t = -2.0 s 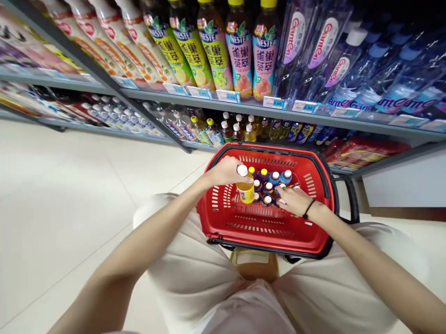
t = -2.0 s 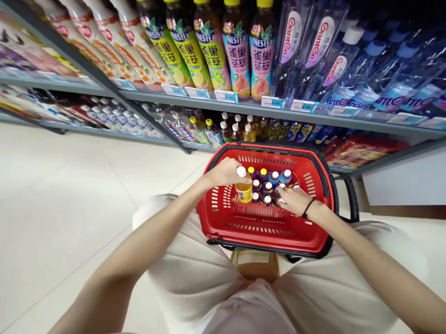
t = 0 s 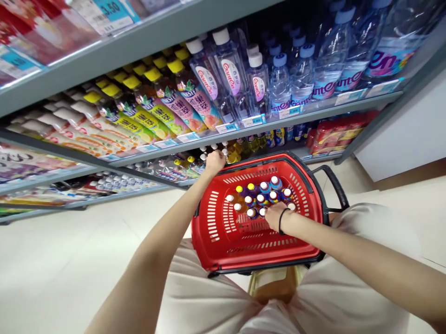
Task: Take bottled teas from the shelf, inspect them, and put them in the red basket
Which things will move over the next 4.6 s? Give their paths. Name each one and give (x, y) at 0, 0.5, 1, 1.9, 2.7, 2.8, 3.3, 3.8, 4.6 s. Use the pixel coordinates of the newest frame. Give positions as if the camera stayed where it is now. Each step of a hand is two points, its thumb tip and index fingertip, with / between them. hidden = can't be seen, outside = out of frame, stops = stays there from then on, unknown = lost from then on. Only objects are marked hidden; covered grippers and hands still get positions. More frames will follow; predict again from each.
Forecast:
yellow-label tea bottle with white cap: hidden hidden (220, 159) (236, 195) (233, 197) stops
right hand: (270, 220)/(269, 221) (268, 219)/(265, 219) (270, 218)/(270, 216) (250, 192)/(243, 213) (250, 193)/(242, 216) (250, 193)/(243, 217) (248, 196)/(245, 221) (249, 193)/(242, 223) (247, 195)/(241, 220)

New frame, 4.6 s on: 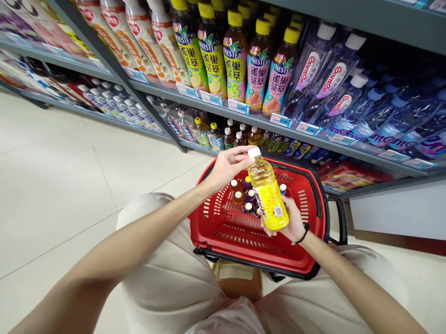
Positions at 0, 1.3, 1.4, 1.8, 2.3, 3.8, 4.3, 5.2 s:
yellow-label tea bottle with white cap: (268, 191) (266, 191) (264, 188) (265, 180) (269, 176) (272, 184) (267, 192) (226, 194)
left hand: (257, 161)/(257, 148) (256, 159)/(255, 148) (254, 155)/(254, 145) (248, 148)/(250, 142) (246, 148)/(251, 135) (248, 152)/(244, 148) (251, 168)/(239, 172) (226, 195)/(225, 185)
right hand: (280, 194)/(259, 214) (278, 196)/(259, 210) (279, 199)/(260, 208) (276, 203)/(272, 193) (274, 204)/(284, 185) (294, 188)/(274, 215) (290, 192)/(275, 210) (264, 219)/(266, 225)

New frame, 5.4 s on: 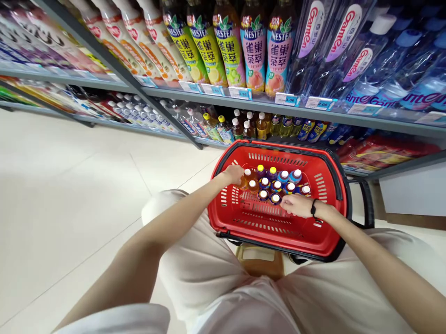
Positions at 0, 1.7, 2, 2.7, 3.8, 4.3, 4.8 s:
yellow-label tea bottle with white cap: hidden hidden hidden (262, 126) (274, 178) stops

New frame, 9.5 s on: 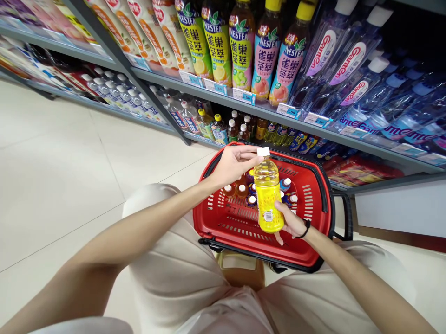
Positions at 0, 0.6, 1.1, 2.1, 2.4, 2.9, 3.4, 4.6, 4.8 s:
yellow-label tea bottle with white cap: (269, 191) (268, 191) (268, 191) (267, 190) (266, 192) (268, 191) (260, 171) (268, 166) (267, 167)
left hand: (266, 160)/(265, 151) (266, 160)/(265, 151) (265, 161)/(265, 151) (266, 162)/(267, 151) (265, 163)/(265, 152) (266, 156)/(262, 153) (246, 139)/(245, 141) (251, 138)/(251, 135) (253, 140)/(254, 138)
right hand: (271, 203)/(257, 211) (270, 203)/(257, 207) (269, 204)/(257, 209) (268, 206)/(258, 209) (267, 205)/(254, 207) (266, 197)/(256, 209) (278, 188)/(265, 189) (286, 185)/(284, 177) (291, 180)/(279, 184)

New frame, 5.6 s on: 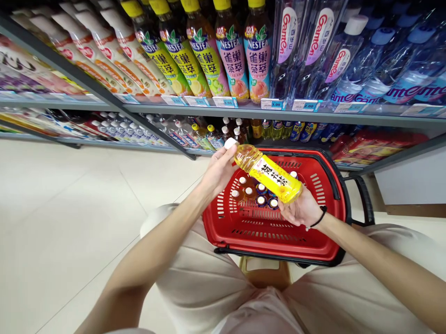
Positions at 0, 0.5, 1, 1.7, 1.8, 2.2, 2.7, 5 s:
yellow-label tea bottle with white cap: (266, 173) (255, 173) (257, 183) (251, 202) (251, 203) (252, 204) (251, 202) (248, 209)
left hand: (238, 146)/(240, 147) (230, 139)/(239, 136) (247, 164)/(237, 167) (248, 203)/(246, 201) unknown
right hand: (292, 177)/(281, 210) (273, 194)/(272, 184) (270, 205)/(270, 187) (275, 202)/(274, 205) (277, 201)/(276, 205) (299, 213)/(292, 211) stops

